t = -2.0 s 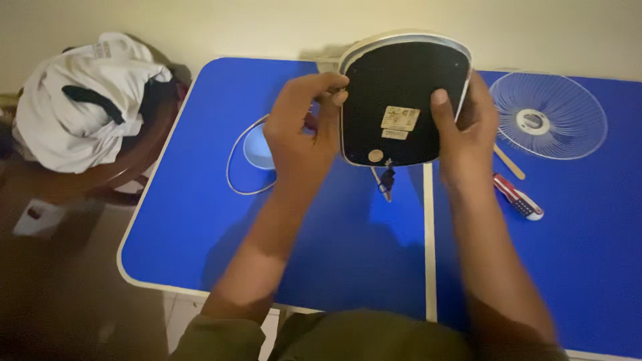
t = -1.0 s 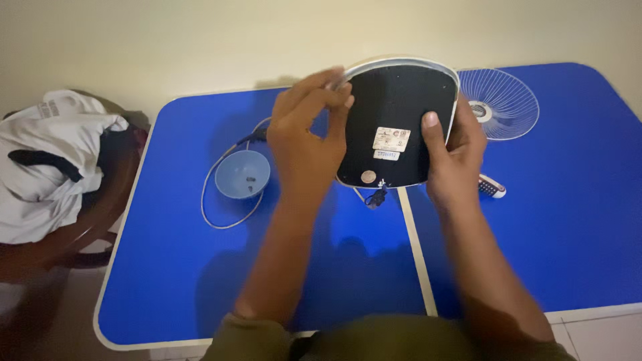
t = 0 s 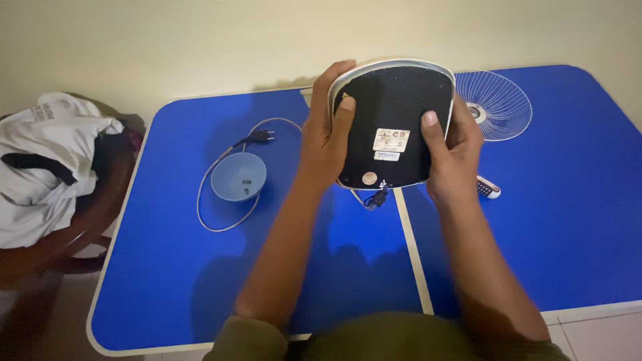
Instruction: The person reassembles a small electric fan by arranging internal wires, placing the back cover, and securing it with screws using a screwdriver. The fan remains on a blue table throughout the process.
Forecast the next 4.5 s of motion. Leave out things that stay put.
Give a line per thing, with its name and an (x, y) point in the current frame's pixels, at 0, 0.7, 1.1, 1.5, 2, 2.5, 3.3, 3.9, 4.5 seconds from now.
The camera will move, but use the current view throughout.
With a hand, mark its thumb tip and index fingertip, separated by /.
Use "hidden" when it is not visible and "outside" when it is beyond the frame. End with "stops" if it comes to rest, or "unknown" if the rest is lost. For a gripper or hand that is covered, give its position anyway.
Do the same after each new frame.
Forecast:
small cream electric fan with black base cover: (391, 124) (389, 125) (384, 123) (384, 120) (395, 107) stops
screwdriver with American flag handle: (485, 187) (485, 187) (463, 167) (479, 146) hidden hidden hidden (491, 95) (487, 88)
small metal screw: (345, 95) (340, 97) (336, 94) (336, 92) (356, 84) (362, 84) (361, 86) (366, 87) (366, 85)
left hand: (348, 96)/(347, 67) (345, 100)/(342, 70) (339, 97)/(338, 69) (341, 96)/(336, 65) (360, 86)/(352, 55) (365, 86)/(361, 53) stops
right hand: (425, 111)/(434, 83) (455, 134)/(455, 136) (453, 175)/(469, 171) (464, 146)/(477, 148) (515, 137)/(536, 115) (476, 144)/(489, 120) (479, 114)/(476, 83) (475, 101)/(463, 83) (472, 99)/(466, 78)

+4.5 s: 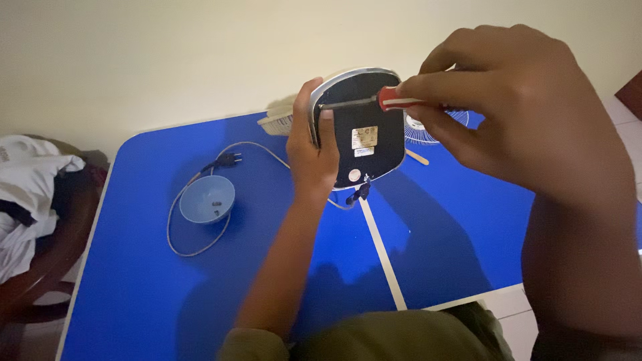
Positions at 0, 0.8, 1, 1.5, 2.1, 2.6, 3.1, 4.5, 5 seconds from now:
small cream electric fan with black base cover: (355, 126) (357, 124) (357, 124) (359, 126) (357, 124) (360, 126) stops
screwdriver with American flag handle: (392, 98) (398, 97) (400, 98) (404, 101) (402, 102) (395, 112) (429, 103) (437, 111) (438, 109)
small metal screw: (321, 106) (326, 105) (326, 105) (328, 108) (328, 105) (332, 105) (350, 105) stops
left hand: (326, 109)/(315, 82) (325, 106)/(313, 79) (325, 107)/(313, 79) (325, 109)/(310, 78) (324, 108)/(312, 80) (328, 108)/(317, 81) (344, 109)/(335, 82) stops
right hand: (408, 110)/(399, 94) (403, 111)/(400, 98) (405, 111)/(396, 95) (409, 114)/(397, 97) (410, 118)/(413, 108) (397, 130)/(407, 119) (433, 118)/(452, 91) (444, 101)/(477, 85) (447, 122)/(477, 89)

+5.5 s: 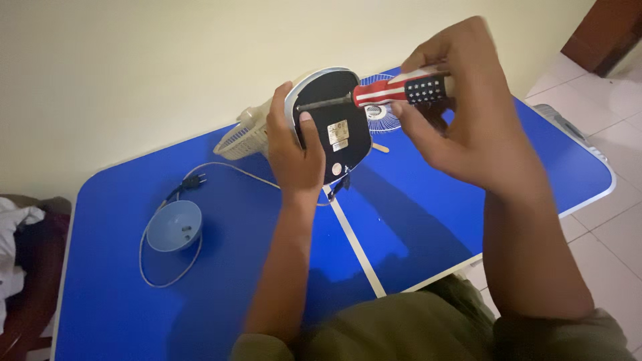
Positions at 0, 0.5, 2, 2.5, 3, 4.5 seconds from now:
screwdriver with American flag handle: (373, 94) (374, 94) (369, 91) (362, 98) (361, 101) (365, 105)
right hand: (395, 100)/(416, 69) (391, 96)/(405, 78) (384, 101)/(414, 65) (375, 97)/(391, 79) (370, 105)/(393, 72) (383, 110)/(395, 91)

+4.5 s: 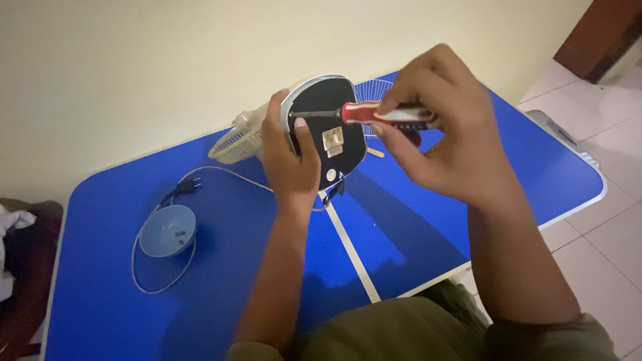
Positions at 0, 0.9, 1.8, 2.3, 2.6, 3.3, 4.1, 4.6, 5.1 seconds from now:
small cream electric fan with black base cover: (320, 129) (319, 128) (321, 132) (319, 132) (320, 130) (321, 133) (299, 150) (294, 155) (294, 152)
screwdriver with American flag handle: (361, 113) (362, 114) (361, 116) (360, 111) (361, 112) (371, 116) (356, 94) (346, 104) (346, 104)
small metal screw: (293, 114) (291, 114) (293, 114) (293, 115) (294, 113) (293, 115) (250, 133) (244, 142) (244, 130)
left hand: (299, 119)/(281, 92) (297, 120)/(281, 92) (298, 118)/(285, 91) (300, 118)/(287, 91) (299, 117)/(286, 90) (298, 119)/(284, 92) (254, 139)/(245, 111) (241, 163)/(220, 129) (190, 226)/(188, 214)
right hand: (379, 119)/(391, 100) (379, 125)/(391, 99) (374, 121)/(383, 100) (375, 118)/(380, 94) (370, 122)/(376, 97) (386, 116)/(391, 98) (347, 118)/(344, 107) (327, 138)/(335, 127) (326, 137)/(336, 130)

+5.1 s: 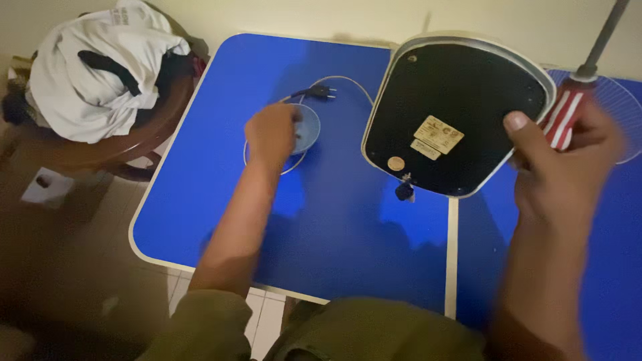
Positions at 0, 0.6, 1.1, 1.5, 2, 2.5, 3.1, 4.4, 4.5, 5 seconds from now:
small cream electric fan with black base cover: (453, 115) (444, 118) (450, 107) (446, 106) (436, 104) (431, 106) (450, 124) (438, 102) (437, 96) (428, 84)
screwdriver with American flag handle: (578, 88) (563, 90) (557, 93) (545, 104) (523, 112) (515, 116) (515, 116) (558, 135) (559, 147) (555, 192)
small metal screw: (412, 58) (403, 65) (394, 72) (388, 81) (374, 91) (370, 89) hidden hidden hidden hidden
small metal screw: hidden hidden (486, 125) (507, 124) (492, 133) hidden hidden hidden hidden hidden
left hand: (292, 129)/(296, 117) (292, 114)/(291, 110) (476, 126)/(470, 117) (497, 127)/(492, 122) (484, 134)/(472, 128) (484, 134)/(469, 133) (489, 137)/(508, 84) (483, 108)/(471, 80) (484, 109)/(470, 82) (480, 129)/(473, 100)
right hand: (510, 117)/(531, 115) (498, 122)/(520, 119) (492, 130)/(515, 115) (481, 138)/(505, 120) (469, 142)/(488, 128) (462, 147)/(485, 126) (463, 150)/(485, 127) (552, 169)/(575, 141) (562, 177)/(591, 152) (562, 211)/(581, 199)

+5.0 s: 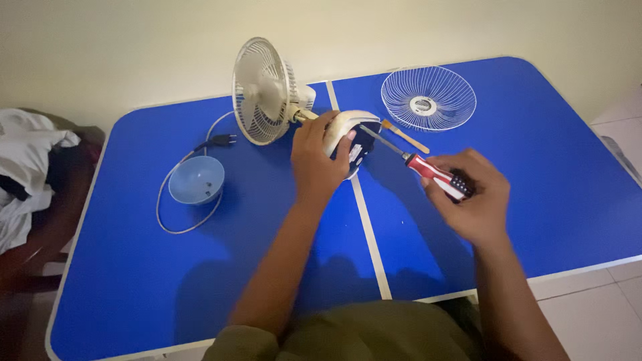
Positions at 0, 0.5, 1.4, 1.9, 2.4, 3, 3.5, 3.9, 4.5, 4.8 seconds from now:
screwdriver with American flag handle: (415, 163) (398, 176) (399, 175) (397, 176) (391, 178) (394, 176) stops
left hand: (352, 133)/(337, 113) (343, 142)/(328, 118) (340, 144)/(328, 120) stops
right hand: (425, 176)/(432, 163) (408, 188)/(414, 175) (406, 188)/(412, 173) (405, 189)/(411, 174) (401, 190)/(404, 176) (408, 188)/(412, 177) (415, 179)/(418, 172) (423, 173)/(417, 172) (415, 181)/(419, 172) (416, 180)/(418, 175)

